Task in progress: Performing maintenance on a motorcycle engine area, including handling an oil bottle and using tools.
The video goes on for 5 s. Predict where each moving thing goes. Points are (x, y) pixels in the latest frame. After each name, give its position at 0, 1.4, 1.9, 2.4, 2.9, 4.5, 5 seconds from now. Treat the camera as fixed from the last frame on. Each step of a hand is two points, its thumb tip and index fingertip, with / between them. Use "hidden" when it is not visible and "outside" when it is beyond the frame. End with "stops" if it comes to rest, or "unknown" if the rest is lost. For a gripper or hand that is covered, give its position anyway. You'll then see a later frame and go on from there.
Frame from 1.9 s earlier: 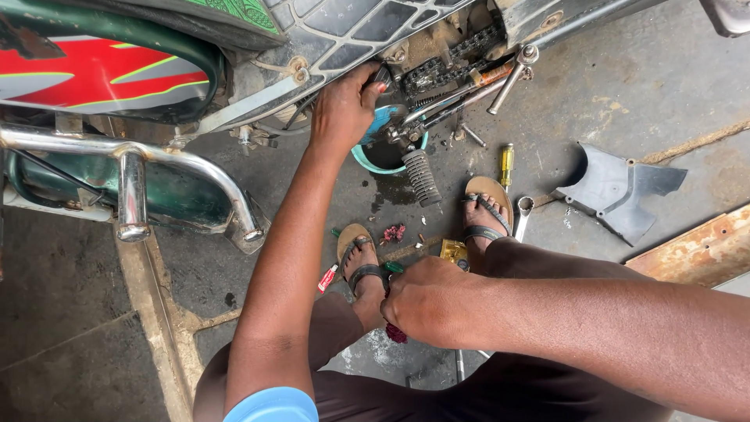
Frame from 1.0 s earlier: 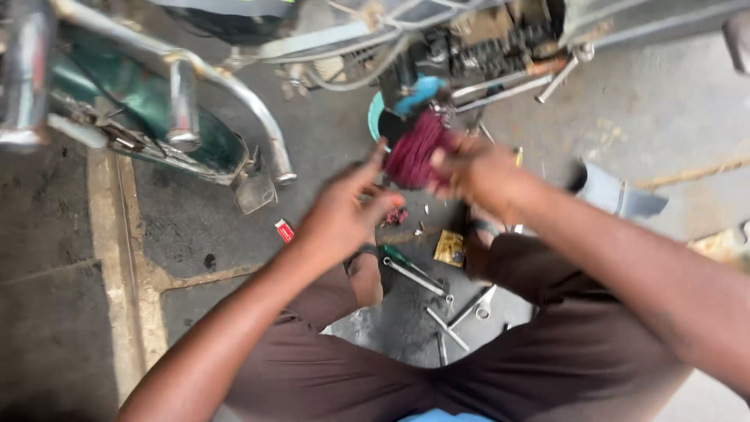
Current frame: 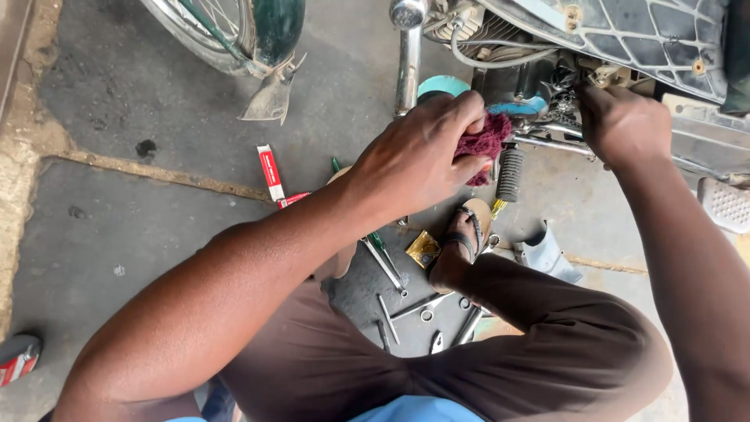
maroon cleaning rag: (485, 143) (468, 152) (469, 157) (475, 163) (478, 164) (506, 165) (519, 259)
left hand: (487, 166)/(469, 129) (469, 177)/(457, 146) (470, 181)/(458, 147) (473, 189)/(467, 151) (480, 190)/(467, 157) (505, 199)/(498, 165) (593, 168)/(575, 158)
right hand: (579, 102)/(582, 92) (566, 86)/(564, 89) (569, 73)/(596, 95) (557, 94)/(572, 92) (568, 70)/(583, 82) (555, 85)/(555, 91) (525, 286)/(515, 265)

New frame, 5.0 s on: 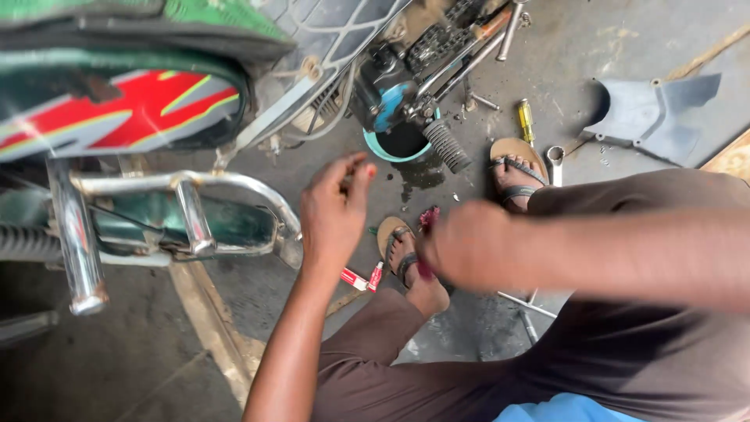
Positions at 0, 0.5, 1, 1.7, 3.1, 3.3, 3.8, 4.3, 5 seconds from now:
maroon cleaning rag: (425, 249) (445, 275) (462, 298) (439, 294) (461, 256) (461, 257) (449, 250) (426, 107) (415, 104)
black oil filler cap with dipstick: hidden hidden hidden (381, 61) (394, 49) (390, 60) (358, 65) (377, 144) (380, 149)
left hand: (375, 164)/(374, 156) (394, 59)/(391, 40) (397, 55)/(385, 62) (381, 63)/(378, 48) (408, 42)/(385, 39) (394, 51)/(381, 58) (374, 71)/(369, 91) (361, 137)/(376, 157) (372, 167)/(376, 187)
right hand: (441, 268)/(433, 250) (501, 294)/(481, 287) (499, 259)/(483, 257) (503, 252)/(490, 251) (505, 294)/(489, 293) (508, 300)/(492, 299) (469, 242)/(452, 230) (461, 137)/(420, 63) (416, 110)/(407, 120)

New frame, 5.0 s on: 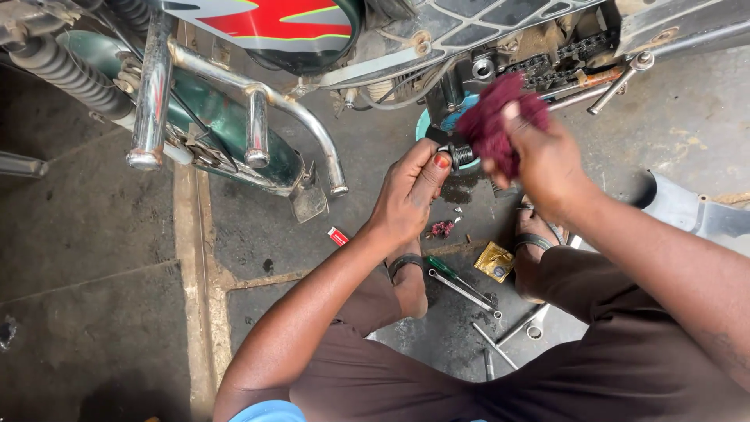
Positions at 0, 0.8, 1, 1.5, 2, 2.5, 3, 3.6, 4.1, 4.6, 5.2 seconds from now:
maroon cleaning rag: (498, 121) (473, 221) (474, 216) (474, 209) (474, 211) (462, 168) (385, 185) (477, 184) (469, 160) (431, 157) (445, 153)
black oil filler cap with dipstick: (452, 147) (461, 89) (467, 66) (483, 58) (481, 63) (470, 67) (470, 67) hidden hidden hidden hidden
left hand: (446, 156)/(437, 177) (458, 90)/(446, 96) (461, 73)/(461, 73) (472, 62)/(473, 56) (461, 67)/(482, 50) (466, 172)/(462, 115) (401, 206)/(385, 158) (464, 203)/(468, 170) (467, 176)/(456, 143) (430, 172)/(418, 139) (447, 166)/(436, 136)
right hand: (498, 125)/(483, 132) (481, 221)/(486, 208) (496, 225)/(492, 205) (491, 222)/(490, 200) (498, 223)/(494, 201) (464, 180)/(458, 154) (493, 98)/(486, 89) (464, 88)/(489, 90) (503, 89)/(520, 94) (531, 74)/(540, 71) (509, 81)/(534, 81)

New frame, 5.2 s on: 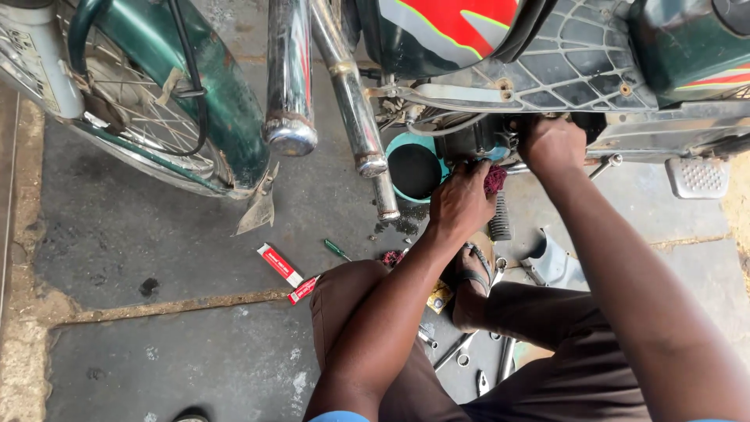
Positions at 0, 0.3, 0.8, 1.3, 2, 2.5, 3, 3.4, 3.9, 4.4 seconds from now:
maroon cleaning rag: (495, 179) (495, 176) (488, 168) (483, 164) (477, 158) stops
left hand: (493, 193)/(487, 160) (494, 193)/(487, 158) (491, 184)/(478, 148) (491, 178)/(475, 144) (483, 171)/(468, 137) stops
right hand: (524, 130)/(538, 137) (527, 126)/(536, 130) (523, 131)/(526, 139) (530, 137)/(530, 143) (523, 144)/(522, 150) (528, 143)/(529, 148) (513, 139)/(517, 133) (523, 131)/(520, 147) (529, 143)/(515, 127) (517, 131)/(521, 145)

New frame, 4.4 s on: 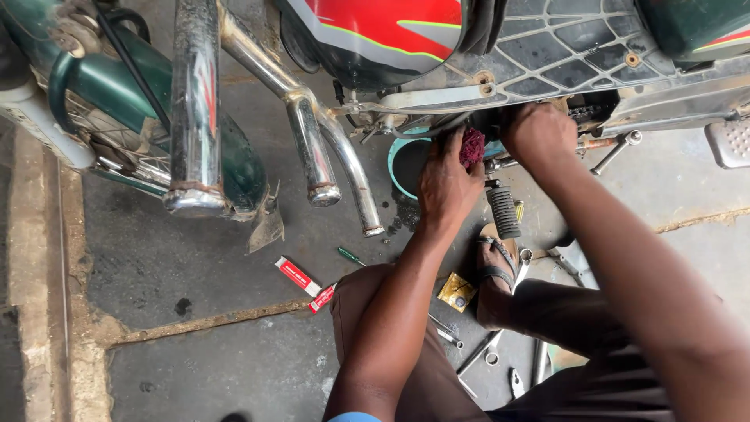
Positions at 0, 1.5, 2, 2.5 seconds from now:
maroon cleaning rag: (471, 147) hidden (474, 244) hidden
left hand: (481, 163)/(461, 125) (473, 198)/(457, 185) (443, 215)/(435, 196) (615, 100)/(590, 92)

